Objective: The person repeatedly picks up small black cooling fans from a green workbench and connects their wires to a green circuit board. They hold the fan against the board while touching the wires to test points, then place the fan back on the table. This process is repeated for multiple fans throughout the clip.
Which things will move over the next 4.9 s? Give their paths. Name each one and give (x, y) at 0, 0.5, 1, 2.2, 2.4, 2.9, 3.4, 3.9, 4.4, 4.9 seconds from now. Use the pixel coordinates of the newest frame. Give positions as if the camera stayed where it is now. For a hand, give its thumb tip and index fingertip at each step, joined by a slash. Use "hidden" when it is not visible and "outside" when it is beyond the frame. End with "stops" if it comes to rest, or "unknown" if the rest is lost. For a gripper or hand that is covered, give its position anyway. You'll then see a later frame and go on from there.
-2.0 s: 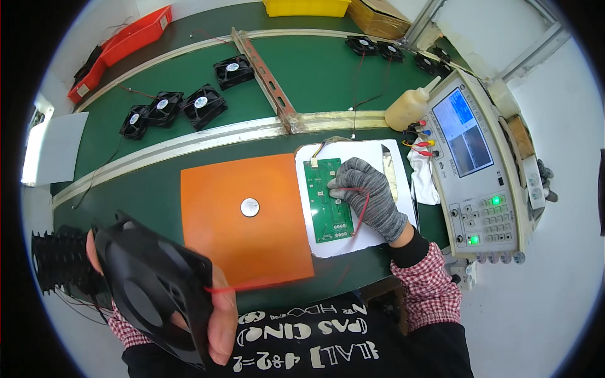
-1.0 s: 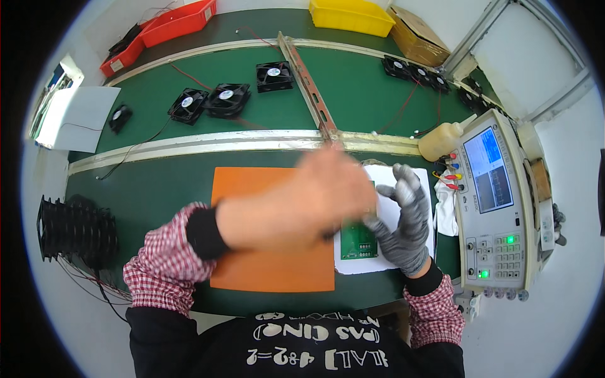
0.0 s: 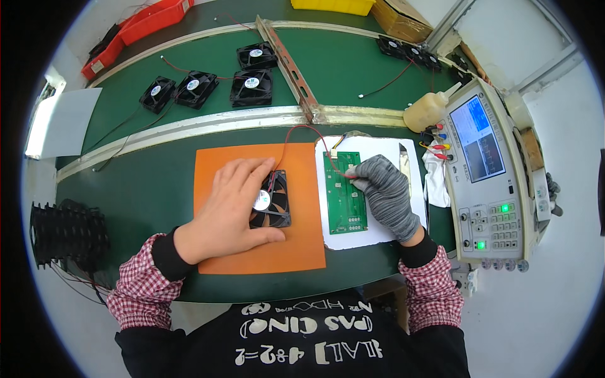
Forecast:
black cooling fan: (268, 199) (175, 323) (338, 214) (392, 49) stops
black cooling fan: (251, 87) (251, 87) (251, 87) (273, 199) (274, 195) (274, 201) (174, 288) (384, 66) (428, 52) (428, 52)
black cooling fan: (256, 56) (256, 56) (256, 56) (256, 56) (256, 56) (256, 56) (256, 56) (256, 56) (261, 127) (271, 192)
left hand: (272, 228)/(271, 161) (137, 295)/(216, 302) (287, 206)/(293, 137) (257, 197)/(290, 189) (260, 196)/(268, 152) (283, 226)/(285, 174) (158, 319)/(258, 322) (317, 74)/(306, 33) (295, 218)/(336, 200) (275, 222)/(271, 154)
right hand: (354, 183)/(351, 173) (353, 186)/(349, 176) (354, 185)/(351, 178) (355, 184)/(355, 175) (356, 184)/(355, 176) (358, 187)/(349, 181) (353, 187)/(348, 178) (366, 173)/(366, 165) (352, 198)/(349, 175) (357, 181)/(357, 173)

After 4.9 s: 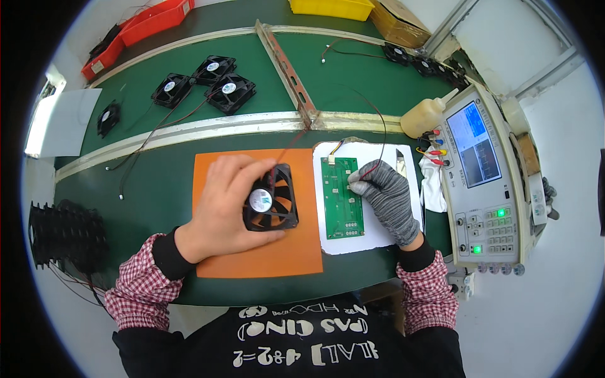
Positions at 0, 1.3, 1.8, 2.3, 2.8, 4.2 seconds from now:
black cooling fan: (268, 198) (196, 331) (238, 268) (370, 53) stops
black cooling fan: (230, 93) (230, 93) (230, 93) (283, 92) (207, 110) (187, 304)
left hand: (272, 228)/(268, 160) (195, 342)/(256, 298) (251, 270)/(249, 213) (271, 121)/(271, 116) (195, 161)/(194, 156) (151, 337)/(242, 323)
right hand: (353, 188)/(353, 179) (351, 193)/(348, 185) (351, 192)/(347, 185) (364, 182)/(380, 157) (365, 181)/(360, 173) (347, 196)/(345, 185)

